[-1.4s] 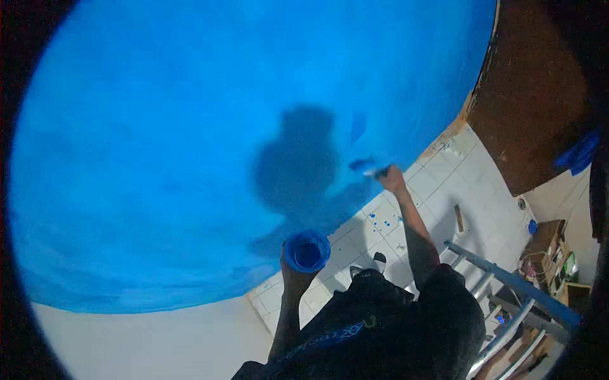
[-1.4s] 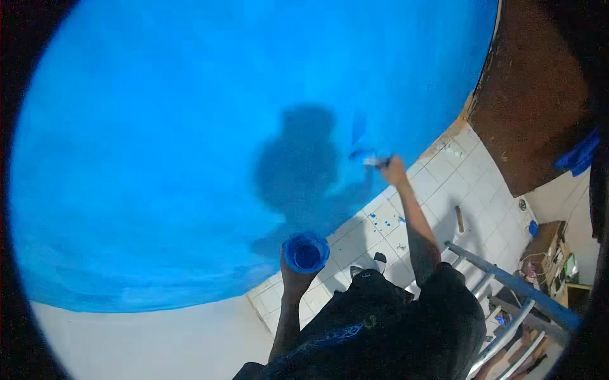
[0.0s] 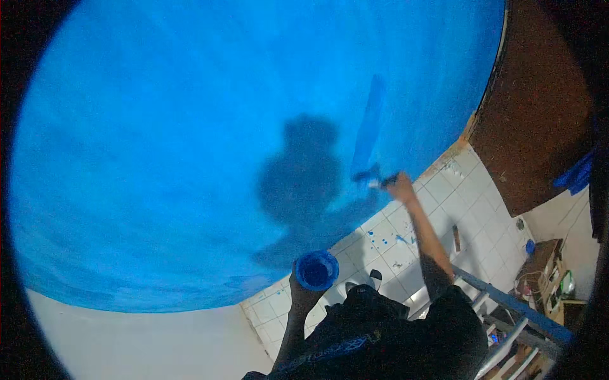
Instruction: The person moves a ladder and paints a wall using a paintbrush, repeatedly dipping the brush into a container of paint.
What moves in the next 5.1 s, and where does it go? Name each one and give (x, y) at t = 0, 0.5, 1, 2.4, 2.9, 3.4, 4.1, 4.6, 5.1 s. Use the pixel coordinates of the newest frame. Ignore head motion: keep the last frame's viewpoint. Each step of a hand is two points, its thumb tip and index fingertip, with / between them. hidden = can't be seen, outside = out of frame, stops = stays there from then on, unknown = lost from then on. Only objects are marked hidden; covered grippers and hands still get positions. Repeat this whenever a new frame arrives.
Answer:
small tub of blue paint: (316, 272) (325, 274) (331, 270) (293, 293) (250, 324) (262, 313) (313, 339) (331, 350) outside
paintbrush with blue bristles: (374, 183) (378, 156) (385, 44) (335, 204) (326, 170) (344, 297) (407, 281) (397, 307) (378, 300)
left hand: (331, 276)/(312, 260) (338, 283)/(320, 264) (343, 281)/(324, 261) (309, 304)/(284, 285) (271, 331)/(253, 312) (276, 323)/(260, 308) (333, 355)/(316, 332) (347, 362)/(331, 343) outside/(308, 374)
right hand: (385, 178)/(394, 169) (382, 166)/(387, 161) (390, 76)/(391, 70) (347, 191)/(346, 180) (351, 182)/(346, 167) (344, 309)/(348, 302) (404, 292)/(408, 293) (394, 315)/(401, 317) (379, 315)/(386, 308)

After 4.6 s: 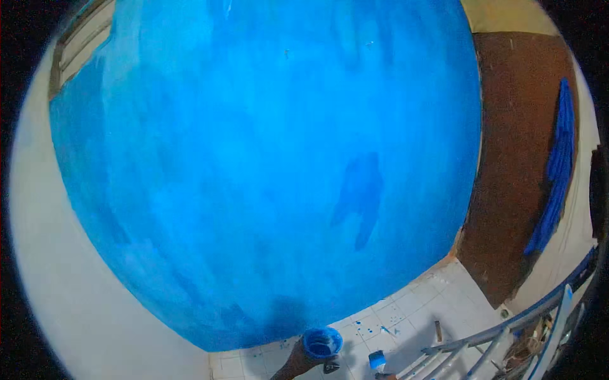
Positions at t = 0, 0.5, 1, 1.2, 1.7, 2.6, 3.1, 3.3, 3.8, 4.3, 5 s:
small tub of blue paint: (323, 343) (299, 364) outside outside outside outside outside outside outside (210, 349) (206, 323)
paintbrush with blue bristles: (378, 365) (363, 344) outside outside outside outside outside outside (243, 368) (238, 238) (244, 261)
left hand: (334, 357)/(323, 338) (312, 379)/(299, 354) outside outside outside outside outside outside outside/(205, 373) (220, 356)/(203, 344) (213, 333)/(203, 317)
right hand: (373, 372)/(380, 375) (361, 357)/(369, 353) outside outside outside outside outside outside (253, 379)/outside (244, 249)/(247, 241) (246, 261)/(252, 260)

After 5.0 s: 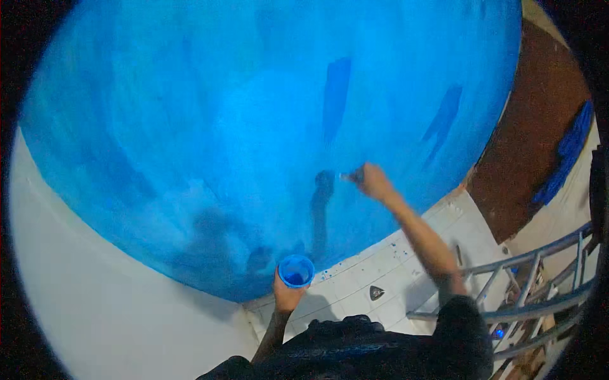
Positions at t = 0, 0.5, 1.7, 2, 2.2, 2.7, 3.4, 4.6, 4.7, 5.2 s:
small tub of blue paint: (296, 272) (280, 273) (262, 269) (254, 267) (256, 266) (261, 267) (261, 275) (248, 289) (246, 292) (235, 294)
paintbrush with blue bristles: (344, 177) (351, 58) (345, 217) (420, 44) (348, 161) (343, 122) (295, 198) (250, 75) (246, 154) (248, 108)
left hand: (310, 283)/(289, 264) (295, 281)/(277, 266) (277, 279)/(262, 261) (270, 275)/(253, 260) (271, 273)/(256, 259) (276, 278)/(259, 262) (276, 284)/(261, 270) (262, 296)/(245, 283) (261, 299)/(243, 286) (250, 299)/(232, 287)
right hand: (349, 176)/(354, 175) (361, 78)/(364, 72) (358, 210)/(357, 207) (415, 70)/(421, 66) (354, 177)/(356, 176) (353, 130)/(357, 127) (301, 200)/(312, 194) (267, 104)/(266, 100) (265, 165)/(265, 162) (261, 134)/(262, 126)

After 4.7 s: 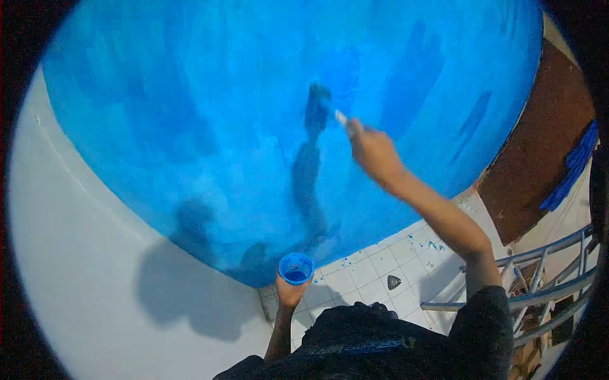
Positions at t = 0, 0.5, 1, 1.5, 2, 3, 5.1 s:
small tub of blue paint: (296, 269) (281, 271) (285, 279) (294, 288) (302, 307) (391, 358) (290, 240)
paintbrush with blue bristles: (339, 116) (352, 72) (373, 58) (340, 151) (344, 267) (422, 320) (393, 136)
left hand: (312, 276)/(293, 262) (299, 276)/(278, 264) (301, 286)/(280, 273) (311, 293)/(290, 280) (322, 310)/(297, 299) (402, 367)/(390, 348) (311, 250)/(294, 232)
right hand: (358, 129)/(358, 127) (363, 99)/(363, 93) (376, 83)/(378, 82) (355, 163)/(357, 164) (355, 269)/(354, 266) (421, 338)/(421, 335) (412, 143)/(413, 145)

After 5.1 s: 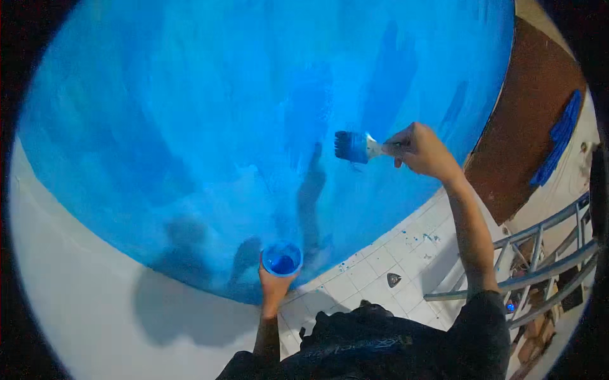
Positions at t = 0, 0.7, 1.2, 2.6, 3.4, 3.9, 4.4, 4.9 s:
small tub of blue paint: (282, 260) (305, 256) (291, 259) (281, 268) (283, 273) (280, 279) (333, 295) (400, 370)
paintbrush with blue bristles: (369, 147) (349, 135) (343, 144) (325, 108) (349, 75) (345, 283) (388, 302) (417, 339)
left hand: (303, 267)/(284, 251) (321, 267)/(307, 251) (305, 268)/(289, 254) (294, 275)/(280, 263) (298, 281)/(278, 268) (295, 284)/(275, 271) (350, 304)/(325, 288) (413, 378)/(397, 360)
right hand: (389, 151)/(390, 153) (368, 146)/(366, 146) (356, 159)/(356, 157) (338, 137)/(338, 137) (350, 119)/(343, 109) (345, 289)/(350, 283) (393, 315)/(393, 314) (423, 347)/(420, 349)

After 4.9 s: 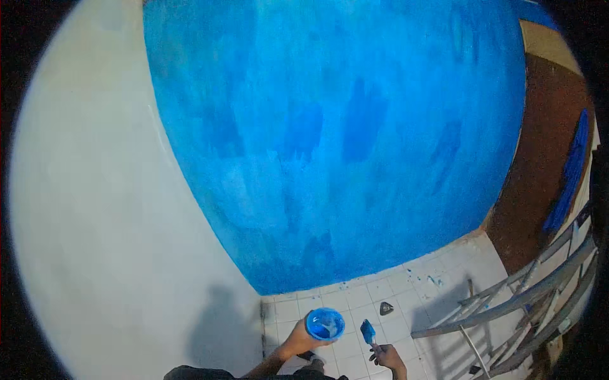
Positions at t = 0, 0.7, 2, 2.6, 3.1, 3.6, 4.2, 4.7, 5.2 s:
small tub of blue paint: (324, 325) (328, 339) (362, 316) (360, 321) (390, 337) (413, 341) (433, 340) (453, 337) (457, 329)
paintbrush with blue bristles: (371, 338) (378, 334) (405, 302) (391, 308) (437, 341) (455, 363) (463, 339) (499, 331) (497, 323)
left hand: (334, 340)/(327, 316) (337, 355)/(328, 329) (369, 331)/(362, 305) (368, 335)/(360, 311) (393, 355)/(394, 327) (410, 358)/(417, 332) (436, 356)/(435, 333) (458, 351)/(455, 328) (465, 342)/(456, 320)
right hand: (374, 347)/(372, 352) (377, 347)/(380, 352) (408, 314)/(412, 316) (396, 321)/(398, 316) (437, 353)/(435, 358) (449, 373)/(448, 377) (459, 352)/(458, 356) (494, 344)/(491, 349) (500, 332)/(500, 328)

